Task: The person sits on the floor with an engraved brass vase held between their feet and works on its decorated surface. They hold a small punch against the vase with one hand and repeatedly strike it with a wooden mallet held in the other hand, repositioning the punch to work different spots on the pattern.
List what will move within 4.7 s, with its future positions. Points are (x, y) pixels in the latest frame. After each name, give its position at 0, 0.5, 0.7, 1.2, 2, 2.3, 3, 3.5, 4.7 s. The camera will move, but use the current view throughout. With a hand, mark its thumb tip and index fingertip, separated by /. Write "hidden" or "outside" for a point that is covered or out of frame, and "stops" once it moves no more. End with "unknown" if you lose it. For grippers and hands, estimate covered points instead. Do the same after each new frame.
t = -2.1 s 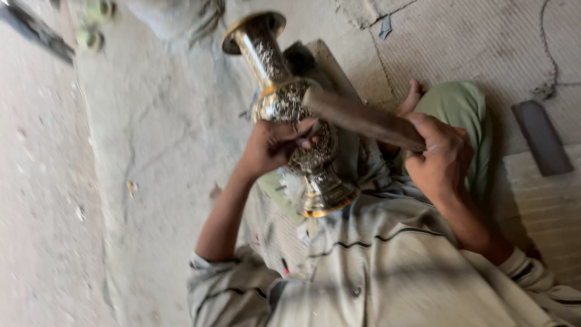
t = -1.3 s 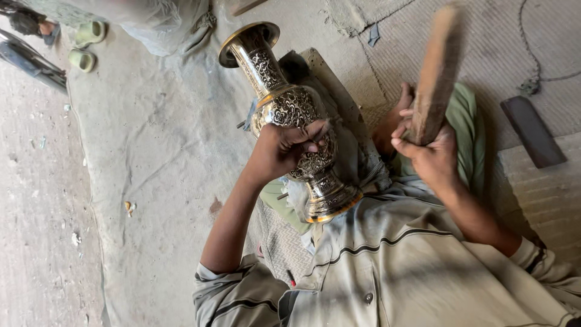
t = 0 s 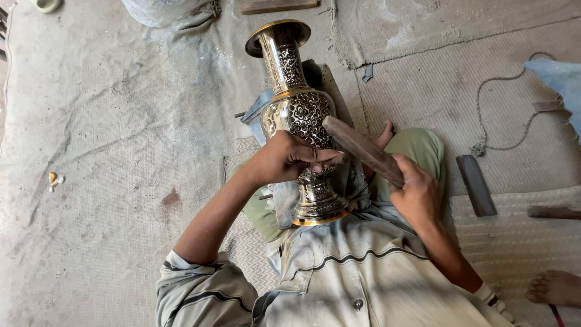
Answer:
wooden mallet stick: (365, 152) (383, 159) (385, 158) (424, 154) (437, 149) (376, 161) (420, 155) (371, 159) (368, 152)
left hand: (315, 171)/(338, 155) (321, 168)/(342, 152) (318, 166)/(342, 152) (315, 166)/(343, 152) (306, 165)/(341, 152) (305, 163)/(338, 152) (306, 161)/(338, 149) (316, 168)/(336, 156) (310, 166)/(339, 148)
right hand: (391, 178)/(391, 155) (399, 176)/(404, 158) (397, 178)/(404, 161) (392, 175)/(401, 163) (390, 177)/(402, 161) (398, 179)/(400, 164) (392, 177)/(402, 165) (397, 172)/(393, 159) (395, 169)/(390, 149)

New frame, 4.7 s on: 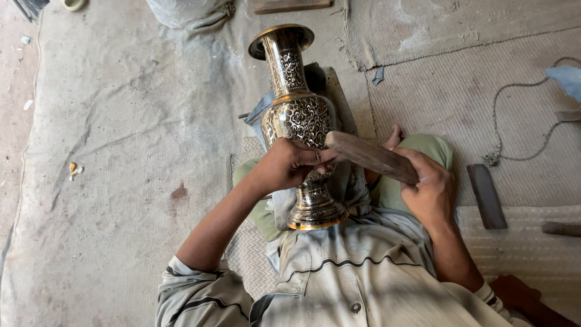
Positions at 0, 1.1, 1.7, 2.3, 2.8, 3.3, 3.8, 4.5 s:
wooden mallet stick: (373, 157) (404, 141) (379, 146) (363, 151) (337, 125) (379, 112) (349, 124) (348, 118)
small metal punch: (324, 162) (328, 157) (329, 157) (329, 170) (241, 117) (234, 127) (297, 153) (290, 169)
left hand: (313, 169)/(341, 152) (305, 167)/(335, 149) (303, 165)/(339, 148) (303, 177)/(338, 163) (242, 106)/(227, 94) (250, 134)/(230, 114) (298, 169)/(295, 144) (298, 166)/(296, 153)
right hand: (401, 176)/(396, 155) (392, 167)/(399, 152) (390, 172)/(400, 151) (399, 181)/(398, 164) (330, 181)/(338, 148) (358, 160)/(393, 125) (382, 119)/(361, 105) (378, 107)/(349, 97)

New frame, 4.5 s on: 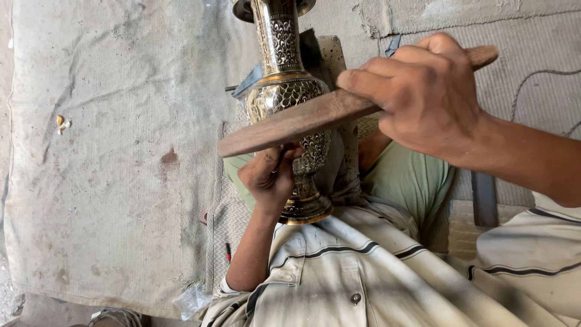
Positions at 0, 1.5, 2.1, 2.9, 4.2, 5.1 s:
wooden mallet stick: (345, 105) (342, 111) (342, 116) (329, 108) (305, 137) (330, 137)
left hand: (289, 146)/(287, 135) (281, 152)/(282, 140) (281, 151)/(283, 141) (288, 148)/(286, 124) (273, 166)/(274, 157) (273, 159)/(270, 160)
right hand: (381, 95)/(348, 81) (379, 109)/(348, 88) (376, 110)/(358, 98) (369, 104)/(345, 89) (349, 122)/(319, 104) (373, 113)/(343, 110)

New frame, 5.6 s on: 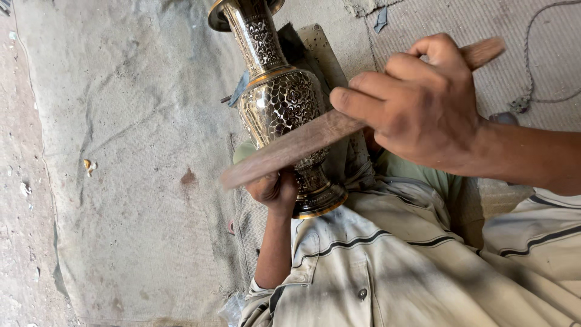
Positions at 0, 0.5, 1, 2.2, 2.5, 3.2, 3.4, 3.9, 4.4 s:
wooden mallet stick: (340, 123) (318, 137) (352, 112) (352, 94) (340, 98) (327, 129) (325, 131) (294, 147) (299, 146)
left hand: (284, 160)/(286, 162) (284, 165)/(287, 162) (285, 159)/(286, 150) (291, 156)/(279, 143) (287, 157)/(279, 151) (280, 160)/(280, 159) (280, 160)/(279, 158) (284, 160)/(284, 158) (287, 163)/(286, 163)
right hand: (373, 99)/(343, 95) (366, 116)/(341, 101) (379, 92)/(363, 92) (384, 87)/(363, 78) (370, 86)/(334, 73) (339, 102)/(313, 100) (340, 107)/(311, 102) (338, 124)/(308, 110) (335, 113)/(314, 108)

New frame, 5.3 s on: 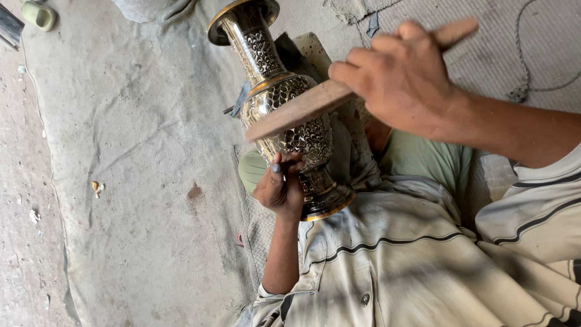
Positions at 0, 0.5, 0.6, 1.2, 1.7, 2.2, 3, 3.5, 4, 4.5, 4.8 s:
wooden mallet stick: (340, 89) (264, 132) (322, 123) (350, 84) (306, 42) (326, 53) (312, 82) (269, 101) (312, 90) (338, 66) (261, 30)
small metal punch: (283, 165) (286, 166) (288, 172) (245, 146) (282, 143) (285, 146) (287, 152) (288, 154) (289, 155) (280, 156) (280, 149)
left hand: (286, 163)/(276, 156) (288, 165)/(283, 154) (289, 166)/(288, 158) (267, 151)/(236, 133) (298, 146)/(268, 131) (301, 149)/(269, 134) (303, 149)/(290, 141) (301, 152)/(287, 148) (299, 151)/(280, 142) (300, 155)/(270, 140) (302, 150)/(269, 133)
right hand: (347, 73)/(347, 74) (334, 102)/(307, 93) (345, 100)/(329, 103) (387, 100)/(376, 69) (356, 56)/(342, 22) (361, 37)/(324, 33) (355, 64)/(309, 54) (330, 77)/(298, 71) (353, 65)/(314, 70) (380, 67)/(341, 50) (316, 59)/(291, 38)

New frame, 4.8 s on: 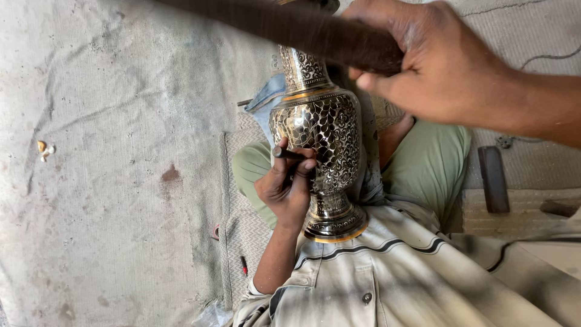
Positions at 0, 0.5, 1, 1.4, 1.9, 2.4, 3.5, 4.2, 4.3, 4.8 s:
wooden mallet stick: (313, 31) (349, 101) (341, 91) (337, 96) (320, 100) (283, 87) (370, 33) (368, 79) (372, 77) (325, 82)
small metal punch: (290, 154) (291, 161) (286, 157) (288, 159) (281, 158) (279, 158) (283, 145) (286, 142) (284, 143) (275, 145)
left hand: (310, 158)/(283, 136) (307, 162)/(300, 157) (304, 158)/(300, 156) (299, 159)/(296, 155) (300, 159)/(294, 153) (296, 159)/(297, 159) (291, 152)/(292, 141) (294, 150)/(288, 133) (292, 150)/(287, 134) (290, 152)/(284, 136)
right hand: (366, 78)/(343, 48) (393, 84)/(381, 77) (380, 72)/(342, 67) (372, 81)/(348, 84) (361, 75)/(335, 70) (364, 89)/(324, 59) (381, 89)/(356, 37) (405, 85)/(371, 58) (403, 82)/(368, 59) (383, 78)/(340, 56)

